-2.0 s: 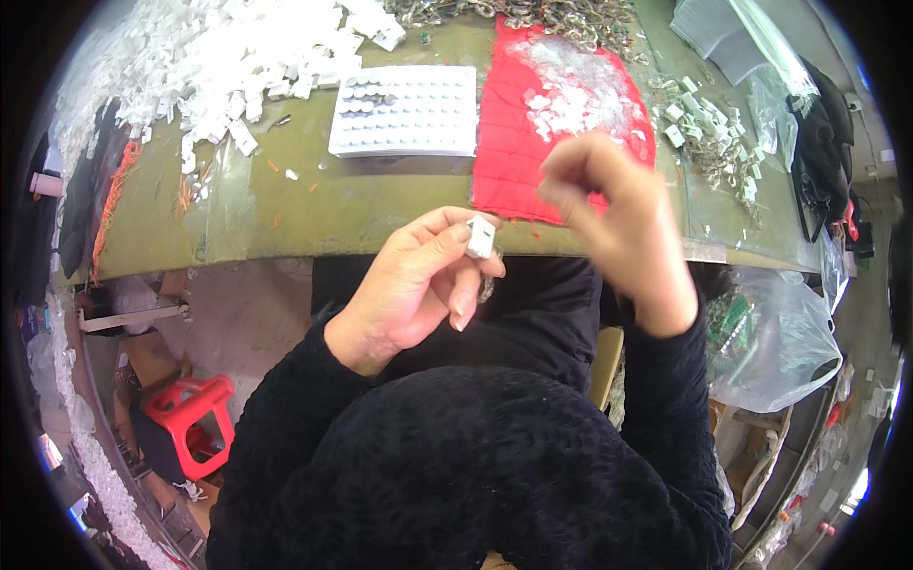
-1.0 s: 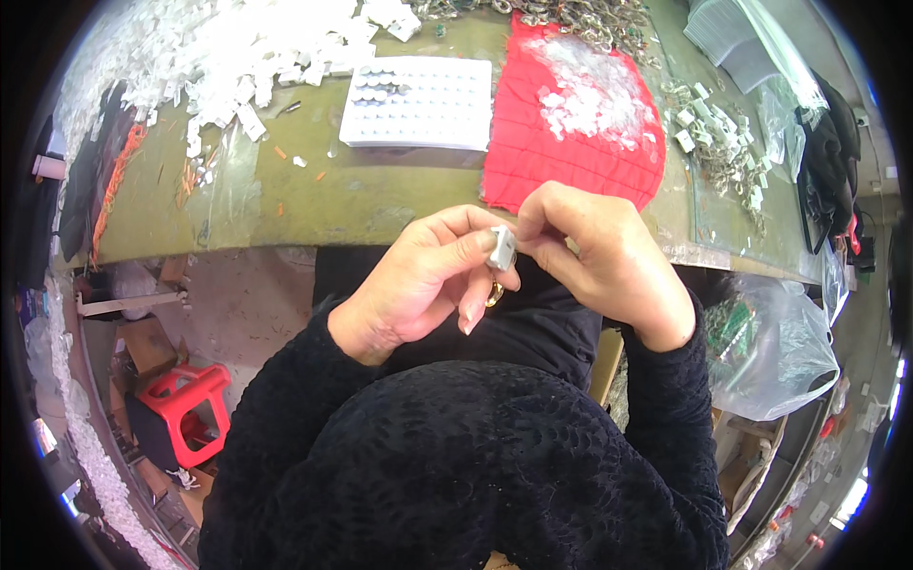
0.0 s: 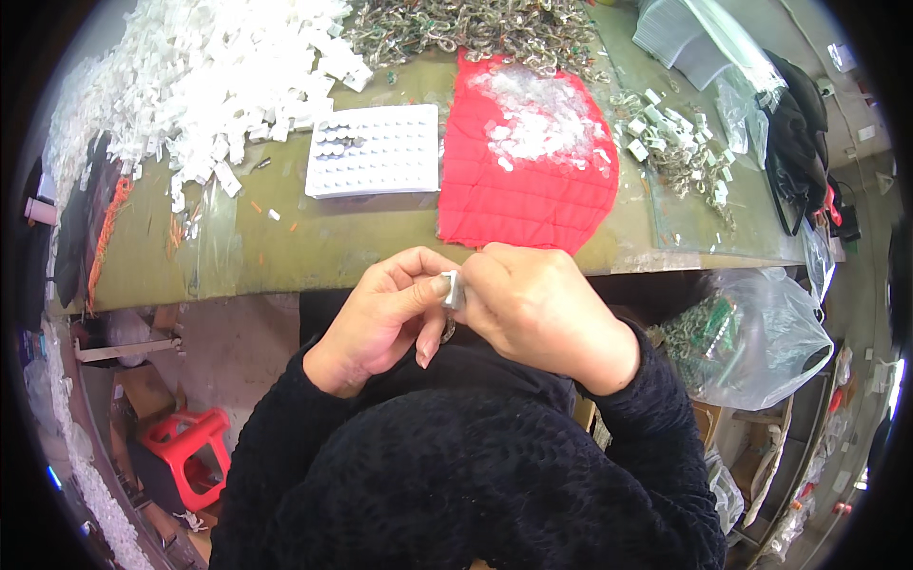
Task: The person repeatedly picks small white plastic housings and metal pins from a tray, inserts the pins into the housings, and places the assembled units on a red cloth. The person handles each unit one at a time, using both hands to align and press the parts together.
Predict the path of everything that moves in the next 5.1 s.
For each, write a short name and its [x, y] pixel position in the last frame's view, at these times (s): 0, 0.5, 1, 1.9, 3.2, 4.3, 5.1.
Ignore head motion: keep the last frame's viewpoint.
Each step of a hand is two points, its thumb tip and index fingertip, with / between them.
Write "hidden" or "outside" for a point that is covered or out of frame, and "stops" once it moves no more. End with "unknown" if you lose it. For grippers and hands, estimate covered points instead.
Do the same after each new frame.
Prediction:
white plastic housing with metal clasp: [452, 291] [483, 240] hidden hidden hidden hidden hidden
metal clasp with small circuit board: hidden hidden hidden [509, 42] [462, 251] [394, 251] [408, 254]
white hinged plastic housing: hidden hidden hidden hidden [225, 174] [360, 247] [358, 240]
left hand: [441, 275]/[454, 282] [464, 230]/[464, 222] [445, 243]/[441, 241] [433, 216]/[437, 206] [242, 159]/[219, 175] [383, 266]/[378, 227] [377, 246]/[370, 226]
right hand: [472, 303]/[482, 291] [495, 252]/[487, 217] [597, 76]/[597, 72] [523, 31]/[501, 32] [461, 258]/[466, 245] [413, 247]/[405, 250] [414, 260]/[424, 257]

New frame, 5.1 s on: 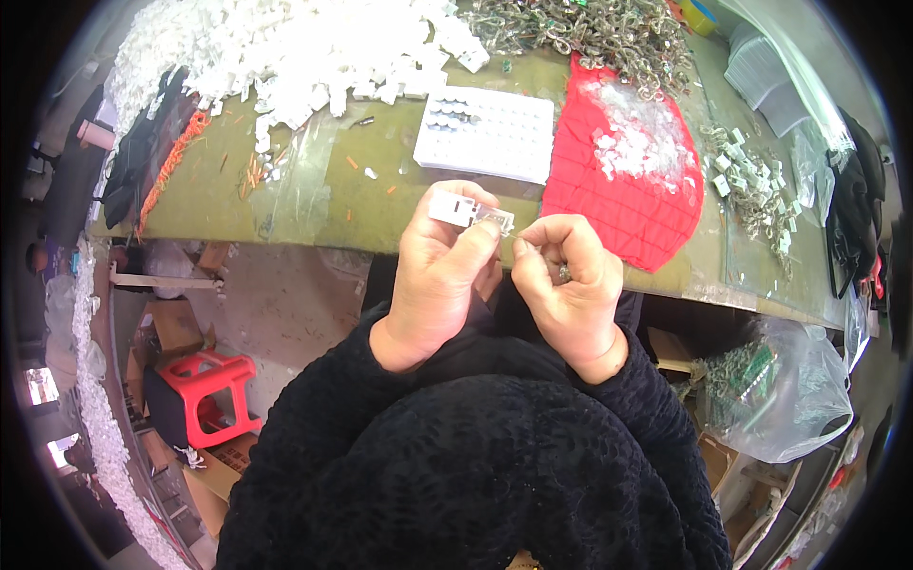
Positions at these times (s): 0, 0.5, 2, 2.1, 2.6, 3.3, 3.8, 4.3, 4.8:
metal clasp with small circuit board: [516, 238] [516, 239] [518, 224] [519, 227] [521, 241] [519, 243] [513, 236] [508, 232] [490, 245]
white hinged plastic housing: [471, 214] [480, 215] [471, 221] [478, 223] [482, 234] [480, 233] [483, 233] [490, 207] [469, 216]
left hand: [490, 223]/[486, 203] [490, 215]/[499, 205] [501, 225]/[507, 231] [498, 225]/[508, 233] [495, 238]/[515, 242] [492, 236]/[511, 244] [462, 190]/[503, 198] [509, 238]/[517, 190] [488, 243]/[498, 217]
right hand: [518, 245]/[530, 244] [520, 238]/[526, 237] [530, 232]/[533, 227] [532, 232]/[537, 227] [536, 242]/[537, 235] [533, 258]/[530, 227] [526, 247]/[531, 238] [520, 241]/[521, 240] [505, 264]/[497, 242]

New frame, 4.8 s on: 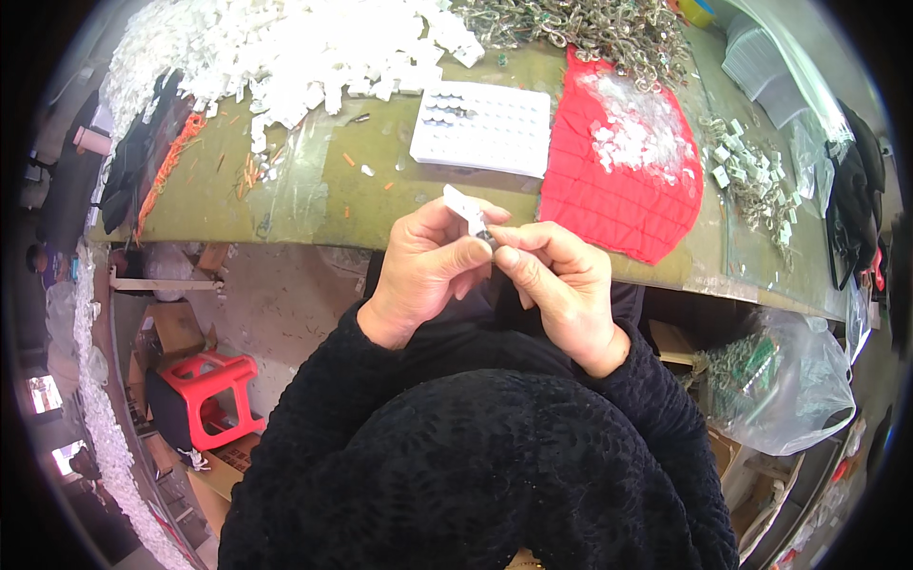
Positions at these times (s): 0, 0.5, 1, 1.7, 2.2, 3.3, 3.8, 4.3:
metal clasp with small circuit board: [488, 239] [512, 235] [505, 235] [499, 265] [467, 211] [451, 214] stops
white hinged plastic housing: [466, 211] [472, 208] [480, 212] [485, 242] [414, 178] [418, 163] [423, 168] [421, 190]
left hand: [487, 238]/[496, 212] [482, 222]/[500, 204] [472, 212]/[504, 203] [494, 262]/[525, 237] [403, 186]/[435, 167] [401, 173]/[433, 163] [406, 175]/[426, 171] [409, 200]/[437, 192]
right hand: [504, 258]/[495, 237] [517, 241]/[524, 236] [514, 241]/[513, 238] [507, 258]/[517, 207] [480, 105]/[489, 98] [475, 104]/[489, 97] [433, 182]/[435, 166] [418, 204]/[443, 194]

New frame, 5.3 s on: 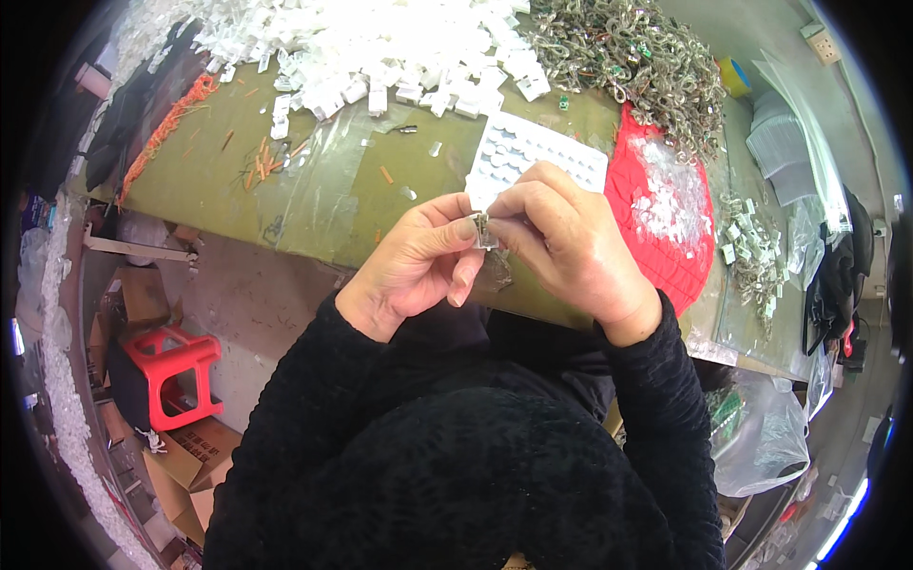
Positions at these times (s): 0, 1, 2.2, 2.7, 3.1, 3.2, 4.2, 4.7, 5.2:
metal clasp with small circuit board: [501, 271] [492, 321] [577, 324] [570, 347] [566, 354] [563, 354] [565, 352] [576, 350] hidden
white hinged plastic housing: [482, 211] [492, 285] [548, 294] [569, 306] [569, 318] [569, 320] [576, 314] [585, 313] hidden
left hand: [467, 217]/[487, 216] [485, 272]/[496, 269] [537, 288]/[558, 275] [561, 295]/[578, 294] [565, 305]/[577, 312] [567, 310]/[577, 317] [568, 296]/[579, 305] [589, 305]/[589, 309] [581, 281]/[582, 276]
right hand: [504, 229]/[511, 215] [516, 283]/[510, 263] [668, 287]/[671, 273] [660, 287]/[664, 279] [595, 332]/[606, 324] [594, 334]/[604, 327] [593, 333]/[611, 331] [589, 339]/[608, 327] [737, 210]/[737, 188]

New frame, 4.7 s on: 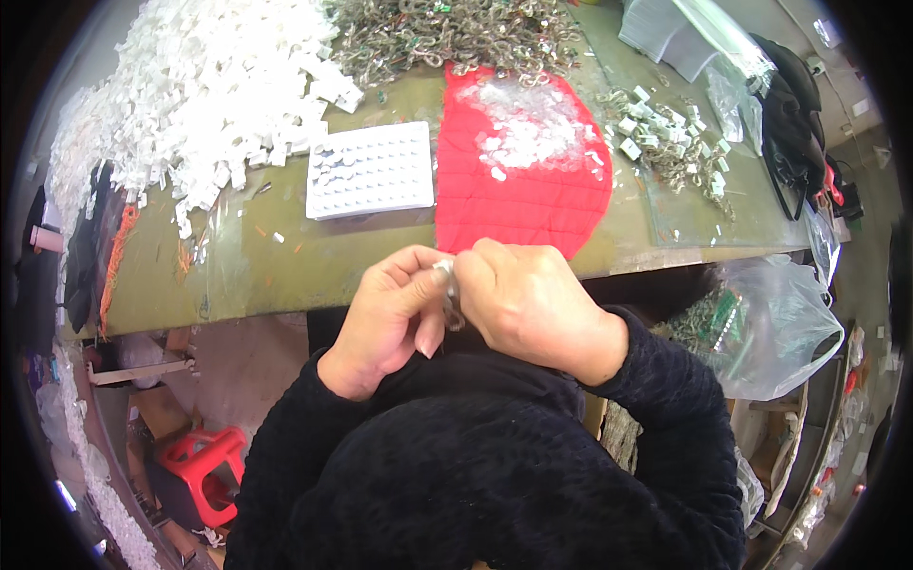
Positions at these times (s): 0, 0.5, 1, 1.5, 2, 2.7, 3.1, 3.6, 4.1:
metal clasp with small circuit board: hidden hidden [497, 7] [427, 161] [423, 271] [415, 239] [361, 205] [391, 233] [377, 256]
white hinged plastic housing: hidden hidden hidden hidden hidden hidden [353, 224] [370, 242] [365, 245]
left hand: [443, 266]/[456, 270] [442, 247]/[446, 242] [440, 260]/[447, 253] [401, 224]/[414, 221] [420, 263]/[416, 265] [266, 160]/[255, 165] [313, 238]/[309, 234] [346, 258]/[336, 252] [358, 265]/[366, 215]
right hand: [469, 299]/[472, 279] [594, 97]/[579, 76] [501, 14]/[497, 4] [442, 171]/[423, 146] [437, 283]/[435, 271] [428, 249]/[428, 235] [380, 198]/[380, 197] [401, 233]/[401, 227] [395, 256]/[394, 254]

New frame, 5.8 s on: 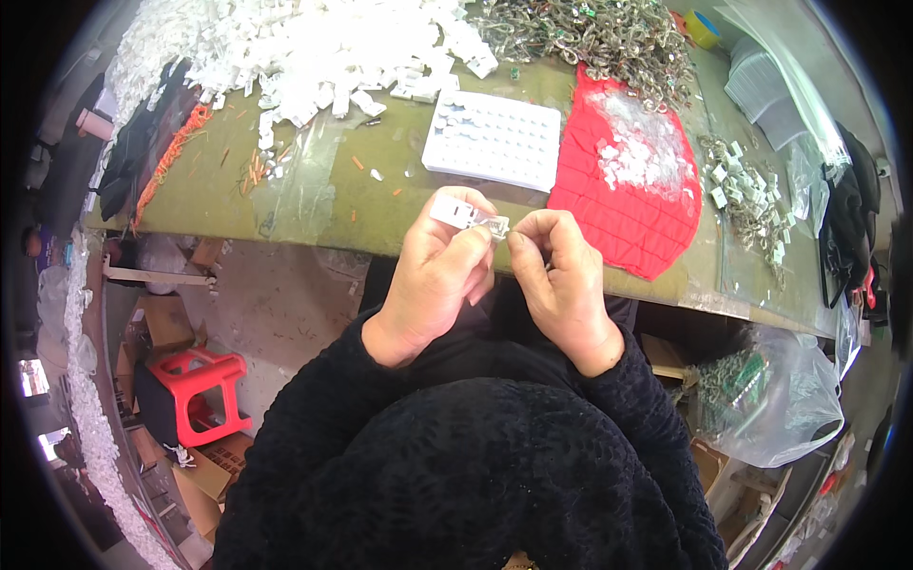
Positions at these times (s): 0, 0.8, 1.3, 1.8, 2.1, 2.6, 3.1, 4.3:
metal clasp with small circuit board: [508, 237] [503, 247] [497, 258] [451, 214] [445, 209] [453, 204] [444, 211] [449, 219]
white hinged plastic housing: [469, 218] [476, 212] [484, 232] [414, 180] [407, 173] [415, 167] [417, 164] [425, 176]
left hand: [481, 230]/[489, 212] [475, 218]/[498, 212] [487, 251]/[513, 235] [403, 193]/[435, 175] [394, 183]/[425, 165] [406, 182]/[434, 161] [407, 175]/[428, 169] [411, 188]/[435, 175]
right hand: [509, 241]/[522, 234] [509, 249]/[510, 248] [505, 255]/[508, 209] [505, 148]/[508, 138] [480, 138]/[489, 136] [490, 133]/[492, 119] [447, 181]/[436, 164] [466, 133]/[460, 118]

